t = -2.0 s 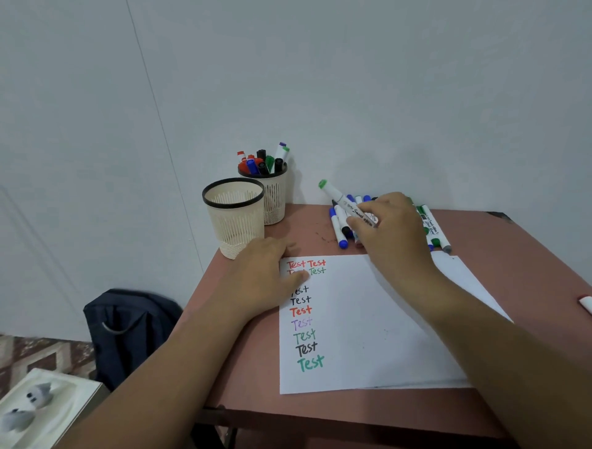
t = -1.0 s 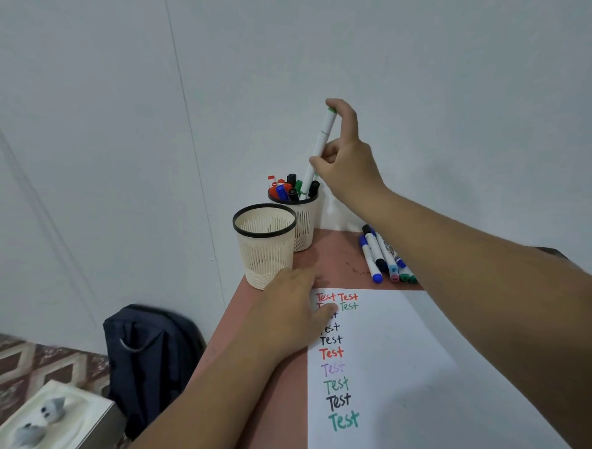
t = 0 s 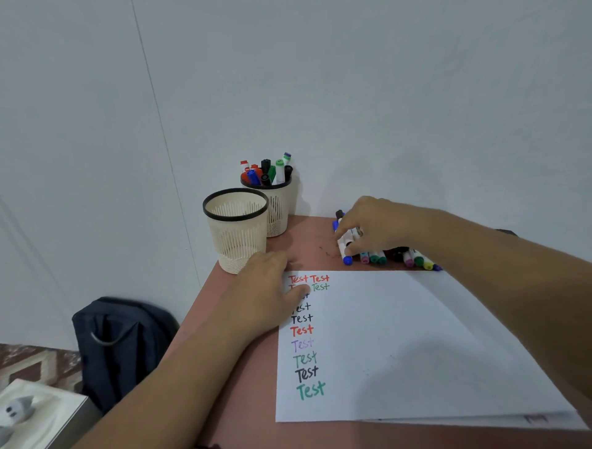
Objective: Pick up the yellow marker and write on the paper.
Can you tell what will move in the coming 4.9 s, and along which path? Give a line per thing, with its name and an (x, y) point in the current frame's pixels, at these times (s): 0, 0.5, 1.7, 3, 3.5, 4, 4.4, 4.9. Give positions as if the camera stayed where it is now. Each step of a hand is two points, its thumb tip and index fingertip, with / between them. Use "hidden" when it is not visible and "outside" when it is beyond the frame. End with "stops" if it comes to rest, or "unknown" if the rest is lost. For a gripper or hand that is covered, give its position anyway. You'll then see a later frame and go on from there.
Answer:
black whiteboard marker: (350, 237) hidden (320, 252) (349, 265) (348, 265) (351, 264) (350, 264) (357, 262)
left hand: (308, 281)/(295, 257) (306, 275)/(297, 249) (302, 262)/(308, 261) (295, 275)/(295, 274) stops
right hand: (341, 253)/(333, 241) (350, 225)/(346, 236) (319, 239)/(318, 245) (324, 272)/(333, 271) (325, 267)/(334, 267) (327, 268)/(335, 267) (327, 268)/(334, 269) (333, 263)/(339, 266)

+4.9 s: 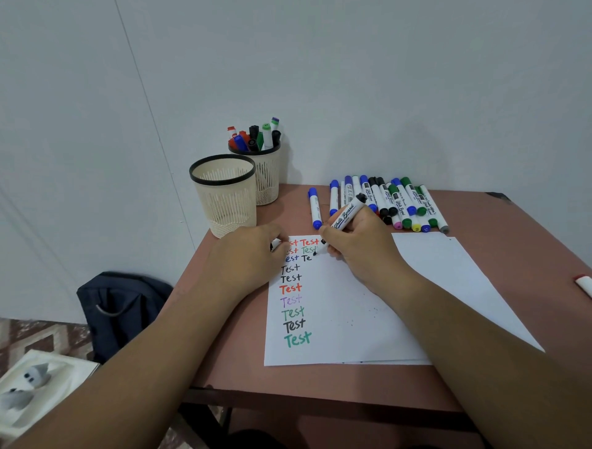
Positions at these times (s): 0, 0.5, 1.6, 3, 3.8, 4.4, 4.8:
black whiteboard marker: (342, 221) (341, 222) (345, 220) (325, 225) (322, 216) (325, 215) (309, 143)
left hand: (285, 239)/(285, 238) (285, 238)/(286, 237) (285, 239)/(286, 237) (293, 241)/(299, 242) (292, 232)/(294, 236) (301, 247)/(287, 234) (302, 246)/(282, 242)
right hand: (322, 225)/(328, 228) (322, 229)/(327, 230) (325, 228)/(331, 229) (316, 233)/(318, 221) (310, 222)/(321, 203) (324, 223)/(326, 208) (311, 150)/(302, 91)

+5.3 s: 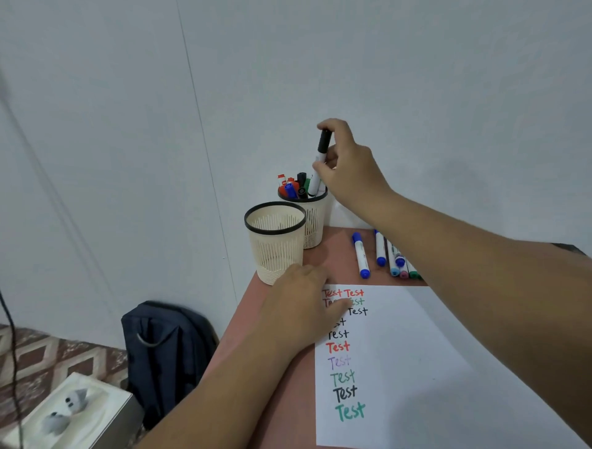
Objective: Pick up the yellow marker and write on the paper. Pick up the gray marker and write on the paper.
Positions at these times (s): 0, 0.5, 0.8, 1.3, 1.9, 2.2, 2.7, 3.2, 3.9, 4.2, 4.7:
black whiteboard marker: (319, 163) (318, 186) stops
blue whiteboard marker: (361, 256) (361, 256) (362, 259) (358, 255) (369, 271) (369, 272) (395, 277) (387, 290) stops
left hand: (352, 297)/(329, 286) (352, 297)/(332, 285) (348, 289)/(332, 283) (338, 285)/(330, 269) (346, 283)/(337, 288) (353, 286)/(351, 279) (329, 282)/(327, 282) (333, 288)/(330, 287) stops
right hand: (319, 161)/(319, 130) (346, 200)/(325, 177) (381, 250)/(351, 255) (356, 256)/(352, 253) (358, 276)/(362, 272) (363, 269)/(363, 268) (364, 292)/(375, 275) (355, 304)/(365, 300) (357, 296)/(367, 291) stops

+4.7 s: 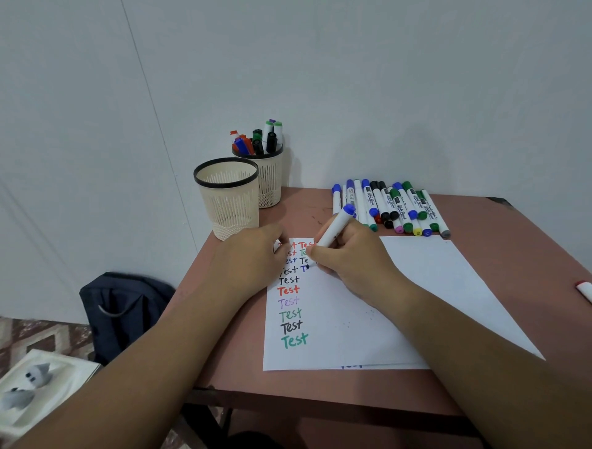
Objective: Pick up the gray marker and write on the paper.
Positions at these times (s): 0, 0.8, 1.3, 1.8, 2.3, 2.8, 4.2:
blue whiteboard marker: (332, 232) (336, 231) (344, 227) (340, 230) (339, 229) (344, 226) (327, 230)
left hand: (287, 241)/(284, 243) (287, 242)/(284, 244) (288, 241)/(284, 243) (288, 241)/(283, 242) (289, 242)/(285, 244) (285, 247)/(295, 205) (297, 237)/(296, 238)
right hand: (307, 247)/(315, 243) (312, 248)/(319, 241) (321, 244)/(327, 239) (319, 248)/(323, 241) (318, 247)/(323, 239) (320, 235)/(324, 225) (312, 233)/(320, 225)

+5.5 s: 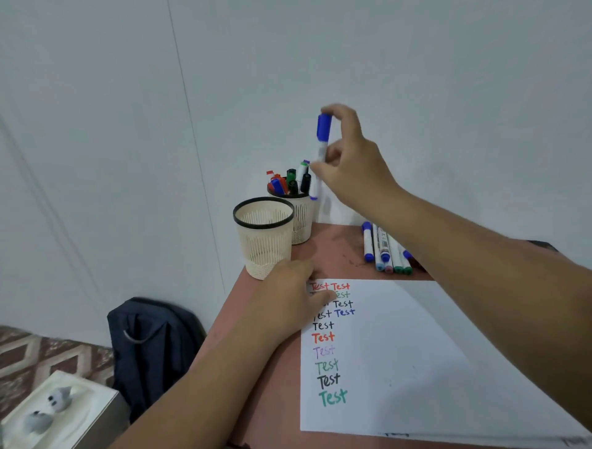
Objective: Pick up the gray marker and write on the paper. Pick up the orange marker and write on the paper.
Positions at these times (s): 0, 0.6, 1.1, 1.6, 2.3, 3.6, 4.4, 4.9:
blue whiteboard marker: (320, 156) (296, 179) (283, 187) stops
blue whiteboard marker: (368, 242) (368, 242) (369, 247) (353, 249) (357, 263) (376, 295) (383, 293) (381, 295)
left hand: (336, 290)/(320, 282) (336, 291)/(322, 279) (336, 291)/(323, 280) (330, 278)/(319, 266) (338, 274)/(333, 275) (322, 283)/(319, 282) stops
right hand: (318, 162)/(323, 113) (302, 167)/(294, 166) (380, 236)/(353, 243) (357, 253)/(350, 251) (354, 267)/(357, 255) (346, 300)/(357, 296) (352, 297)/(361, 293) (349, 298)/(359, 297)

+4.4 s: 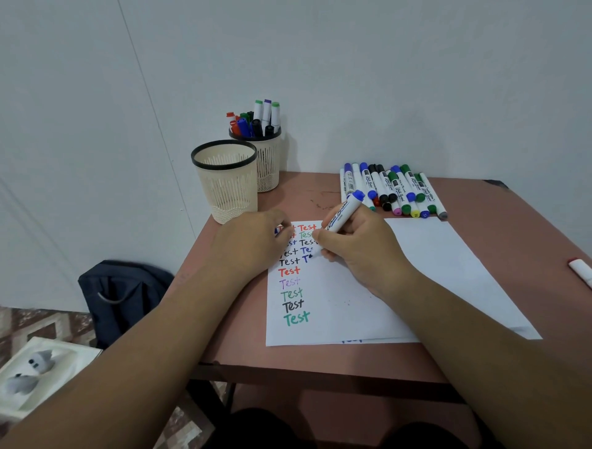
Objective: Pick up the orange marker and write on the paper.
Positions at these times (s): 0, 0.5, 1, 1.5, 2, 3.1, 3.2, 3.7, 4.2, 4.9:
blue whiteboard marker: (339, 219) (338, 221) (342, 218) (346, 216) (344, 217) (345, 213) (345, 213) (337, 218) (323, 201) (343, 180)
left hand: (289, 225)/(288, 226) (289, 224)/(288, 224) (289, 224)/(288, 225) (289, 225)/(287, 224) (290, 224)/(288, 224) (291, 224)/(297, 219) (293, 225)/(301, 220) (296, 223)/(295, 230) (300, 215)/(295, 222) (309, 234)/(294, 215)
right hand: (315, 232)/(324, 228) (313, 233)/(322, 232) (319, 230)/(327, 229) (324, 229)/(330, 226) (324, 233)/(330, 229) (327, 220)/(330, 208) (327, 220)/(330, 208) (321, 224)/(323, 211) (325, 214)/(361, 166) (340, 178)/(343, 137)

